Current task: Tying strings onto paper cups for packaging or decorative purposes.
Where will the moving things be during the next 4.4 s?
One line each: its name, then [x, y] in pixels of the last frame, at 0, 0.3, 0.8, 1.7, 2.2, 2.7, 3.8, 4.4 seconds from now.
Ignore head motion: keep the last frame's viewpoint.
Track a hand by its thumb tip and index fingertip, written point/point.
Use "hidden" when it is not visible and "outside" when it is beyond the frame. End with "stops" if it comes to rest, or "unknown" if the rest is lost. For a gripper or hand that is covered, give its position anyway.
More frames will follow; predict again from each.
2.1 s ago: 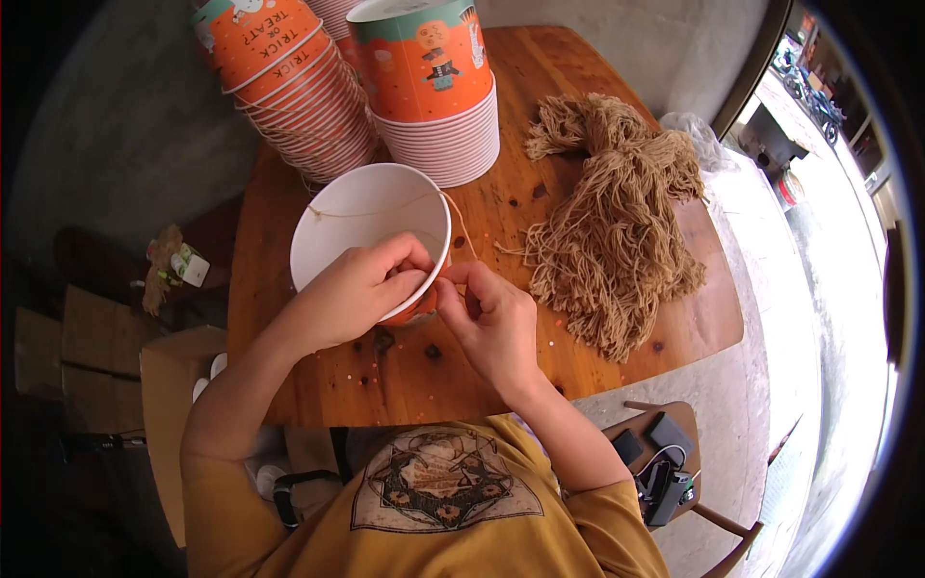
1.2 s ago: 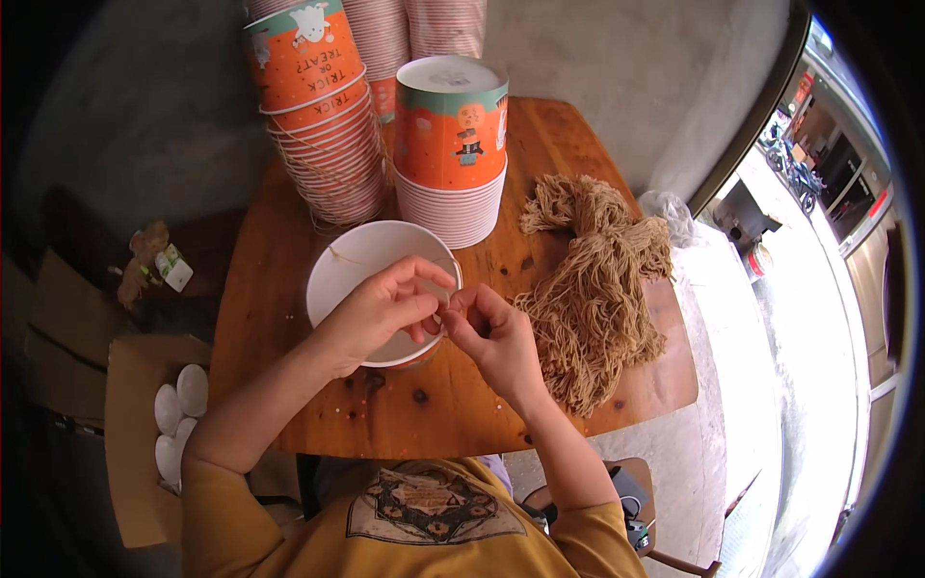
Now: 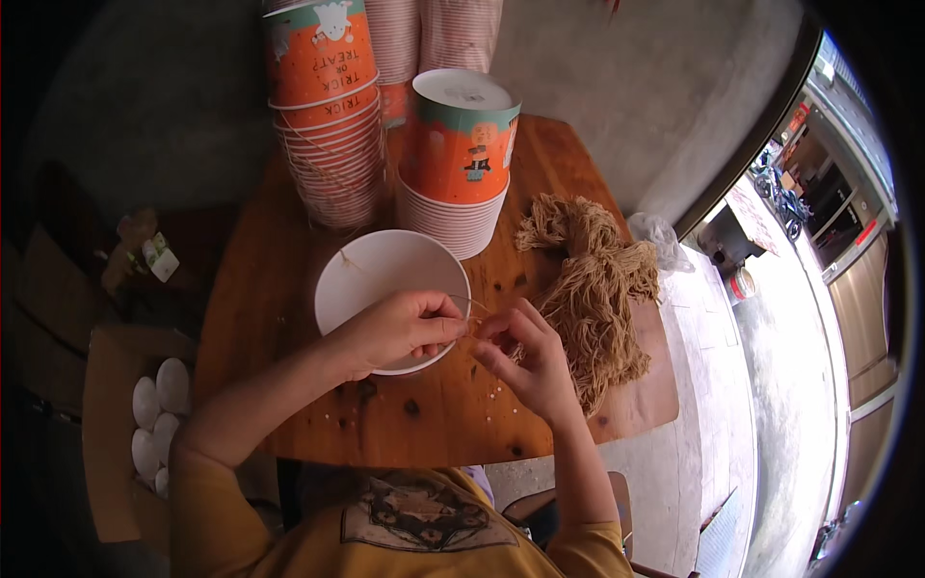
piece of twine: [473, 309] [477, 327] [476, 330] [483, 325] [491, 330] [492, 338] [485, 340] [479, 334]
left hand: [464, 325]/[460, 336] [466, 327]/[470, 331] [455, 339]/[465, 322] [480, 340]/[480, 340] [484, 333]/[483, 338] [483, 328]/[486, 329] [468, 340]/[476, 329] [464, 342]/[483, 317]
right hand: [480, 340]/[485, 331] [459, 357]/[468, 349] [482, 339]/[487, 330] [491, 317]/[491, 306] [477, 358]/[490, 353] [472, 361]/[479, 345] [486, 349]/[494, 344] [486, 349]/[500, 346]

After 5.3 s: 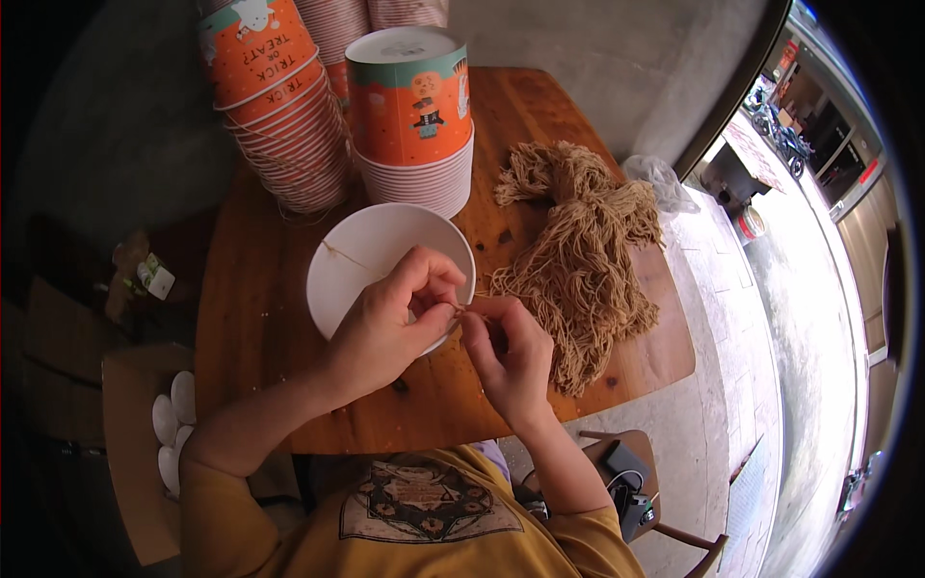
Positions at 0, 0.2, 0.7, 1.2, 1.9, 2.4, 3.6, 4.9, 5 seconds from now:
orange Halloween paper cup: [390, 279] [390, 279] [390, 279] [390, 279] [390, 279] [390, 279] [390, 279] [419, 293] [407, 291]
piece of twine: [460, 308] [461, 309] [467, 306] [472, 314] [469, 315] [463, 322] [460, 317] [393, 344] [379, 341]
left hand: [447, 307]/[452, 281] [450, 313]/[456, 274] [456, 310]/[463, 267] [463, 319]/[472, 269] [455, 325]/[467, 281] [442, 321]/[447, 314] [443, 318]/[437, 315] [342, 359]/[353, 351] [344, 359]/[346, 345]
right hand: [464, 321]/[473, 314] [472, 312]/[475, 308] [474, 312]/[484, 302] [478, 308]/[482, 299] [475, 324]/[480, 314] [478, 331]/[485, 322] [471, 341]/[478, 331] [416, 314]/[413, 303] [399, 311]/[396, 303]

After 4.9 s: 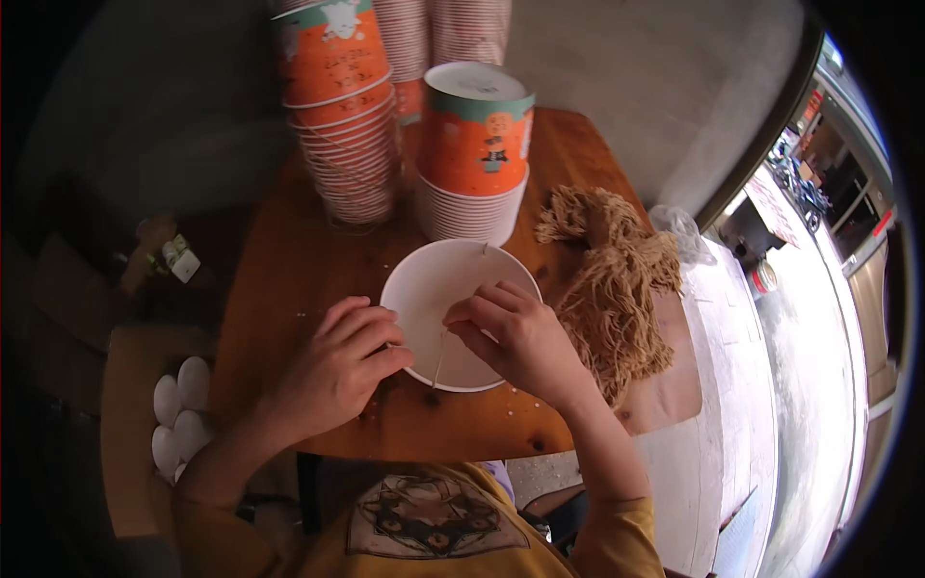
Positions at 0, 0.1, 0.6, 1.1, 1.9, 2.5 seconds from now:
orange Halloween paper cup: [458, 315] [443, 312] [445, 303] [443, 305] [324, 333] [336, 34]
piece of twine: [441, 357] [426, 353] [436, 320] [436, 326] hidden hidden
left hand: [388, 366]/[401, 359] [389, 367]/[395, 353] [413, 352]/[406, 350] [411, 369]/[406, 363] [250, 292]/[250, 269] [196, 315]/[200, 295]
right hand: [466, 333]/[465, 322] [448, 328]/[447, 319] [450, 315]/[453, 309] [458, 309]/[462, 305] [399, 324]/[405, 318] [369, 67]/[362, 77]

